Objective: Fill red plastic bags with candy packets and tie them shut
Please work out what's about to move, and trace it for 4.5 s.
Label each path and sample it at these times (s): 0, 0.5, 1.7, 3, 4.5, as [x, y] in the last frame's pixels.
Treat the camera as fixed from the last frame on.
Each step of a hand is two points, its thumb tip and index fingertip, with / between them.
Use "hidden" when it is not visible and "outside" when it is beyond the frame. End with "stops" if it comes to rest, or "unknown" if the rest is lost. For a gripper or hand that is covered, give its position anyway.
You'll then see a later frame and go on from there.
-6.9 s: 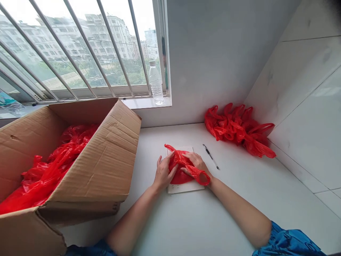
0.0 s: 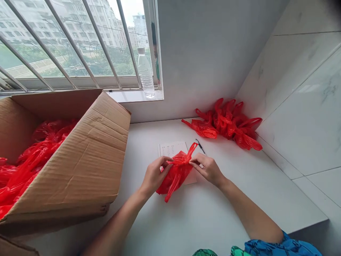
red plastic bag: [175, 174] [183, 168] [189, 168] [176, 171] [176, 164]
left hand: [170, 164]/[171, 163] [180, 169]/[183, 164] [169, 189]/[174, 192] [168, 164]/[167, 157] [172, 168]/[176, 152]
right hand: [192, 163]/[191, 165] [190, 165]/[194, 164] [212, 152]/[211, 146] [185, 164]/[183, 157] [184, 165]/[180, 159]

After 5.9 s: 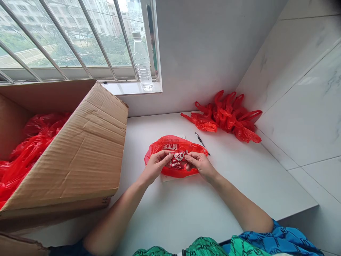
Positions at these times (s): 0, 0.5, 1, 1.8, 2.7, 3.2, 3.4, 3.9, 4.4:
dark red 520 candy packet: [180, 156] [182, 150] [181, 151] hidden hidden hidden hidden hidden hidden
red and white candy packet: hidden [174, 159] [173, 159] [177, 152] [178, 158] stops
left hand: [173, 155]/[176, 156] [172, 165]/[171, 160] [170, 161]/[172, 155] [168, 155]/[172, 156] [176, 158]/[176, 161] [175, 156]/[174, 163] [176, 156]/[174, 163] [175, 156]/[171, 163] [172, 154]/[170, 164]
right hand: [185, 156]/[185, 163] [189, 153]/[186, 156] [188, 154]/[185, 152] [186, 157]/[183, 155] [183, 162]/[182, 160] [184, 162]/[183, 164] stops

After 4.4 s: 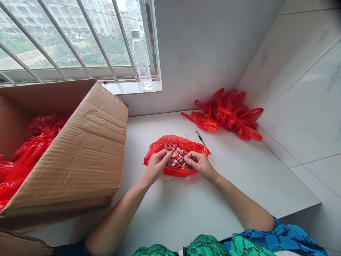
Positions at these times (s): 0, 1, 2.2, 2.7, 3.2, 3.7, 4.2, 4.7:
left hand: [172, 153]/[171, 163] [170, 150]/[173, 153] [176, 158]/[180, 145] [176, 159]/[180, 146] [176, 159]/[180, 147] [176, 159]/[180, 146] [175, 158]/[179, 146] [176, 167]/[173, 162]

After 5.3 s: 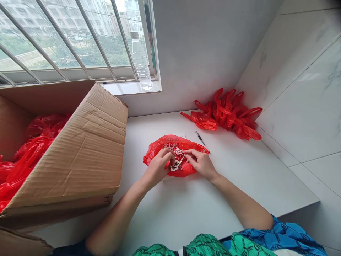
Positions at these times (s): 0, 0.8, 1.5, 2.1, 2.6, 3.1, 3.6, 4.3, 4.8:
red plastic bag: [175, 156] [175, 156] [175, 156] [175, 156] [175, 156] [175, 156] [179, 158] [174, 150] [168, 153]
left hand: [165, 165]/[172, 166] [165, 158]/[171, 154] [169, 159]/[172, 156] [174, 158]/[175, 148] [175, 158]/[177, 159] [174, 156]/[176, 157] [160, 153]/[159, 144] [120, 119]/[117, 119] [126, 121]/[125, 118]
right hand: [186, 156]/[183, 154] [189, 156]/[186, 157] [192, 154]/[188, 150] [192, 152]/[187, 150] [188, 158]/[185, 158] [189, 158]/[187, 159] [207, 145]/[210, 151] [228, 111]/[221, 112] [195, 125]/[200, 103]

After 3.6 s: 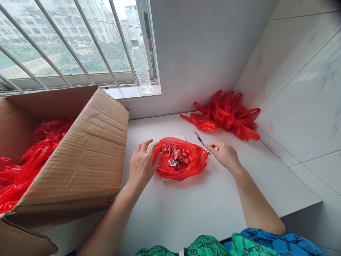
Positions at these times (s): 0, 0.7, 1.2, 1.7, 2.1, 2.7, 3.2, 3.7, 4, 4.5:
red plastic bag: [178, 159] [173, 149] [168, 153] [177, 166] [175, 164] [172, 161] [169, 161] [174, 165] [175, 167] [176, 167]
left hand: [161, 154]/[159, 145] [122, 121]/[119, 121] [128, 124]/[126, 120] [181, 161]/[162, 123] [171, 146]/[175, 134] [165, 134]/[171, 133] [149, 131]/[151, 128] [174, 161]/[174, 153] [171, 164]/[171, 149] [173, 164]/[171, 151]
right hand: [206, 146]/[210, 152] [224, 112]/[218, 113] [192, 126]/[197, 105] [180, 141]/[172, 138] [178, 142]/[173, 143] [181, 147]/[188, 151] [204, 168]/[209, 167] [175, 168]/[174, 144] [172, 165]/[172, 147] [172, 166]/[172, 149]

